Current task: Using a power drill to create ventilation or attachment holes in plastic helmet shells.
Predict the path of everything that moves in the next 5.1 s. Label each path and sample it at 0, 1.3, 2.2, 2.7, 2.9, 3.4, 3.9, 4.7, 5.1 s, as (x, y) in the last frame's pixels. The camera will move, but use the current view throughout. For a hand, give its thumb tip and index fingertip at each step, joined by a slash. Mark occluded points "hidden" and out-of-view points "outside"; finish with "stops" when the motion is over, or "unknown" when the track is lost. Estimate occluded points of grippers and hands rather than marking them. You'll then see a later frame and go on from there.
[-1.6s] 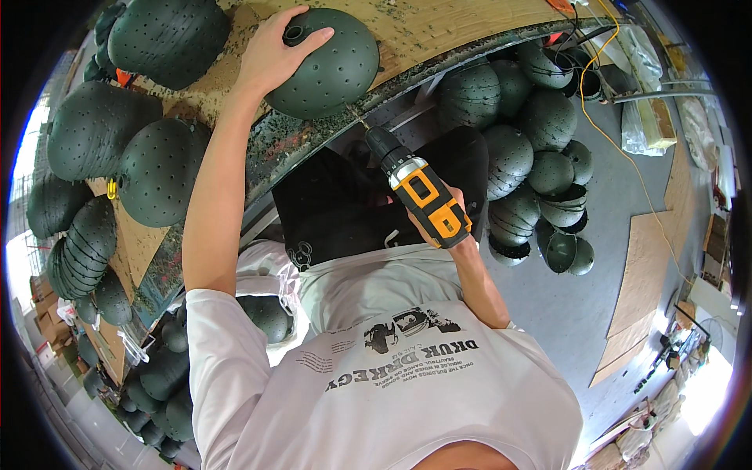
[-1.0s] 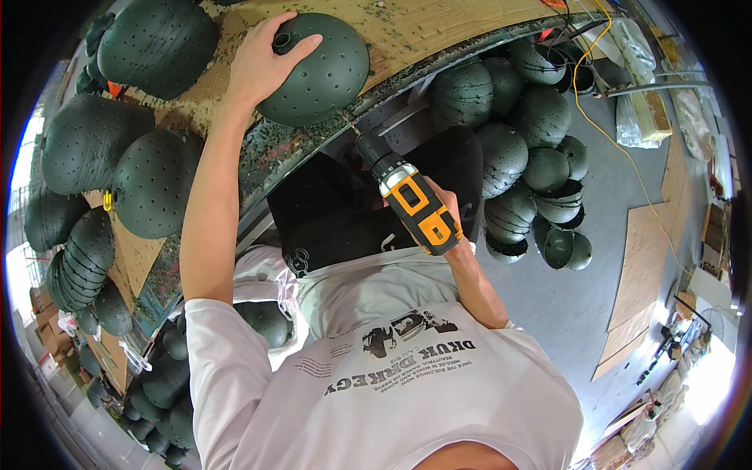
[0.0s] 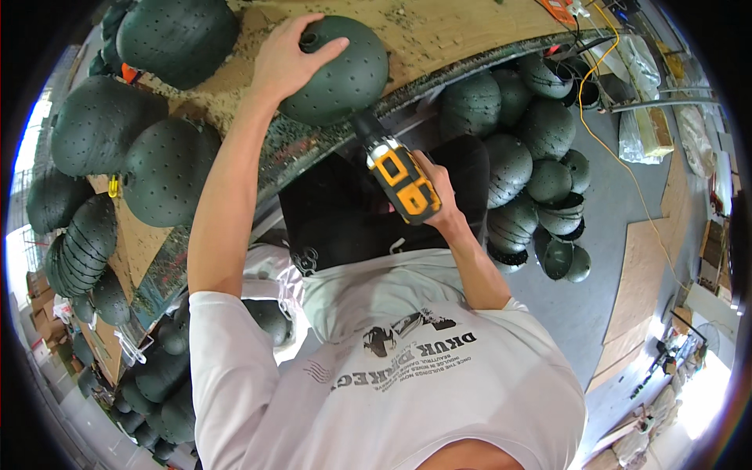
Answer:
black and orange cordless drill: (397, 174) (498, 147) (488, 86) (484, 51) (466, 36) (420, 39) (385, 42) (534, 183) (511, 214)
dark green perforated helmet shell: (333, 70) (318, 69) (312, 69) (313, 69) (312, 69) (316, 72) (322, 66) stops
left hand: (347, 45)/(323, 14) (366, 106)/(307, 55) (370, 110)/(324, 52) (371, 111)/(335, 51) (369, 110)/(332, 50) (368, 106)/(329, 49) (368, 108)/(329, 52) (361, 106)/(344, 39) (359, 108)/(313, 50)
right hand: (392, 201)/(403, 171) (475, 180)/(471, 156) (480, 143)/(464, 109) (498, 115)/(471, 74) (490, 103)/(458, 60) (444, 92)/(416, 43) (414, 90)/(408, 56) (513, 219)/(517, 189) (488, 242)/(485, 230)

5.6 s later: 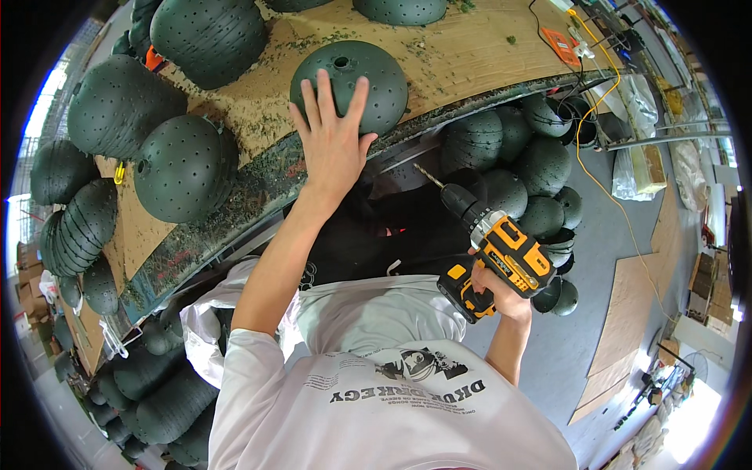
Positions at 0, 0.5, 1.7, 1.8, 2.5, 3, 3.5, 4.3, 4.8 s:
black and orange cordless drill: (503, 247) (499, 246) (501, 254) (503, 254) (492, 200) (484, 156) (484, 130) (452, 72) (481, 220)
left hand: (368, 132)/(364, 80) (364, 135)/(365, 131) (343, 58)/(340, 45) (341, 56)/(342, 43) (364, 108)/(338, 45) (372, 114)/(330, 47) (373, 115)/(346, 50) (380, 110)/(354, 46) (371, 76)/(348, 44)
right hand: (479, 269)/(476, 251) (477, 270)/(474, 257) (477, 275)/(473, 266) (477, 276)/(475, 273) (461, 230)/(467, 208) (457, 198)/(459, 175) (472, 176)/(462, 144) (477, 131)/(458, 77) (459, 235)/(459, 221)

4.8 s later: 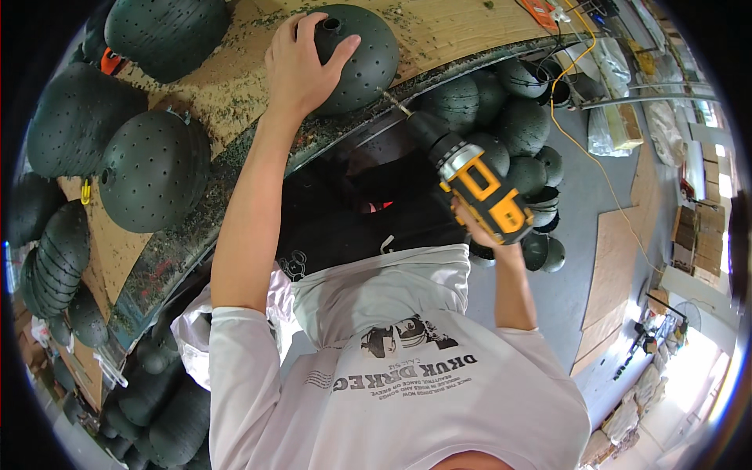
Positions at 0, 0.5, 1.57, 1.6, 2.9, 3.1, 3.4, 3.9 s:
black and orange cordless drill: (476, 184) (432, 196) (421, 207) (422, 206) (470, 227) (473, 225) (483, 222) (532, 167)
left hand: (350, 44)/(321, 13) (341, 37)/(309, 13) (342, 39)/(313, 13) (343, 39)/(313, 12) (339, 26)/(321, 16) (331, 22)/(318, 9) (326, 20)/(324, 5) (330, 30)/(339, 16)
right hand: (454, 201)/(454, 187) (422, 205)/(425, 188) (412, 206)/(419, 191) (413, 206)/(420, 191) (457, 231)/(463, 212) (456, 230)/(462, 215) (462, 231)/(470, 211) (504, 196)/(506, 173)

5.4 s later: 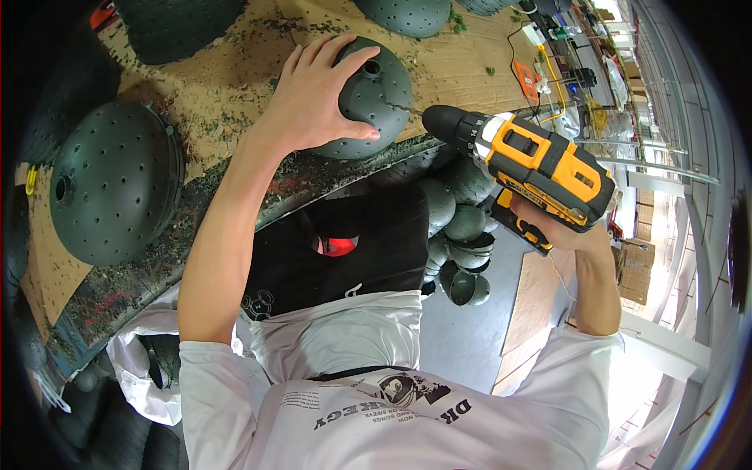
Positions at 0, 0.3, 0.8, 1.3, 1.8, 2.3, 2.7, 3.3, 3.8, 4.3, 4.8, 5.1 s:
black and orange cordless drill: (531, 162) (464, 142) (546, 210) (437, 239) (421, 234) (419, 235) (419, 237) (408, 220) (449, 262) (448, 266) (472, 265) (505, 227)
dark green perforated helmet shell: (348, 98) (353, 98) (352, 100) (355, 99) (355, 100) (361, 103) (365, 106) (360, 101) (355, 98) (349, 88) (351, 90) (346, 97)
left hand: (362, 123)/(376, 48) (365, 122)/(381, 50) (363, 113)/(373, 47) (361, 32)/(353, 12) (387, 81)/(366, 36) (394, 84)/(372, 37) (396, 84)/(368, 40) (388, 76)/(359, 37) (372, 57)/(341, 38) (369, 40)/(349, 21) (369, 55)/(367, 37) (368, 86)/(362, 37)
right hand: (513, 208)/(512, 178) (481, 180)/(479, 132) (522, 236)/(529, 216) (418, 251)/(424, 242) (406, 247)/(413, 235) (403, 247)/(411, 232) (405, 243)/(408, 232) (399, 240)/(404, 212) (429, 266)/(434, 260) (426, 274)/(428, 268) (451, 273)/(453, 270) (476, 249)/(484, 231)

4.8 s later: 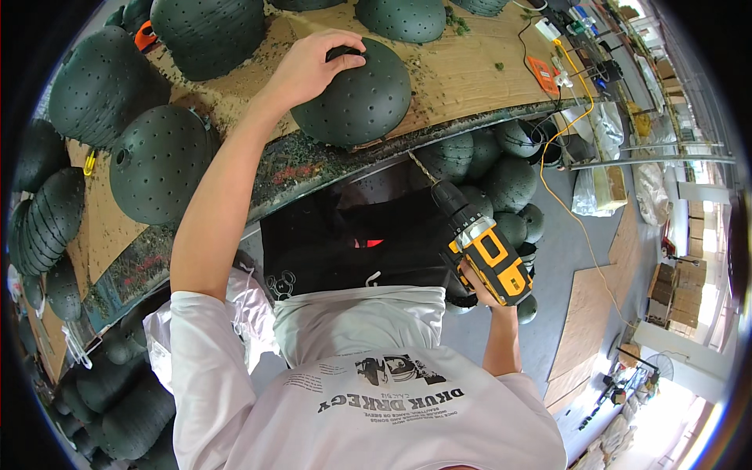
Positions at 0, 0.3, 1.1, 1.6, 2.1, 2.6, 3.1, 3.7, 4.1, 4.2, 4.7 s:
black and orange cordless drill: (485, 253) (512, 207) (525, 138) (520, 135) (512, 126) (512, 122) (442, 122) (544, 166) (473, 240) (462, 245) (445, 250)
left hand: (360, 59)/(359, 46) (363, 85)/(353, 46) (368, 117)/(333, 53) (364, 117)/(324, 54) (364, 117)/(341, 56) (367, 118)/(349, 60) (363, 118)/(352, 62) (363, 113)/(346, 59) (366, 85)/(345, 52) (355, 83)/(336, 53) (359, 66)/(348, 51)
right hand: (465, 262)/(464, 257) (485, 232)/(489, 212) (496, 180)/(495, 148) (491, 177)/(489, 148) (489, 173)/(487, 144) (496, 168)/(488, 135) (471, 163)/(459, 99) (519, 196)/(517, 168) (448, 259)/(449, 249) (437, 263)/(439, 254) (417, 264)/(422, 251)

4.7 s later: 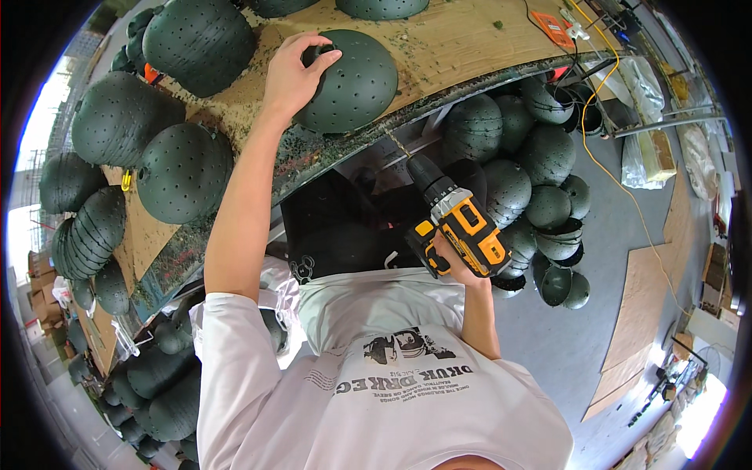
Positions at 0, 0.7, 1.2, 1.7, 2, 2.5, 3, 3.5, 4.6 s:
black and orange cordless drill: (462, 226) (424, 217) (417, 219) (414, 227) (412, 228) (410, 229) (396, 199) (470, 241) (521, 179)
right hand: (433, 242)/(437, 228) (404, 231)/(411, 211) (402, 228)/(411, 208) (402, 230)/(414, 214) (401, 229)/(414, 215) (398, 231)/(414, 213) (385, 214)/(401, 193) (441, 255)/(439, 242) (495, 209)/(492, 197)

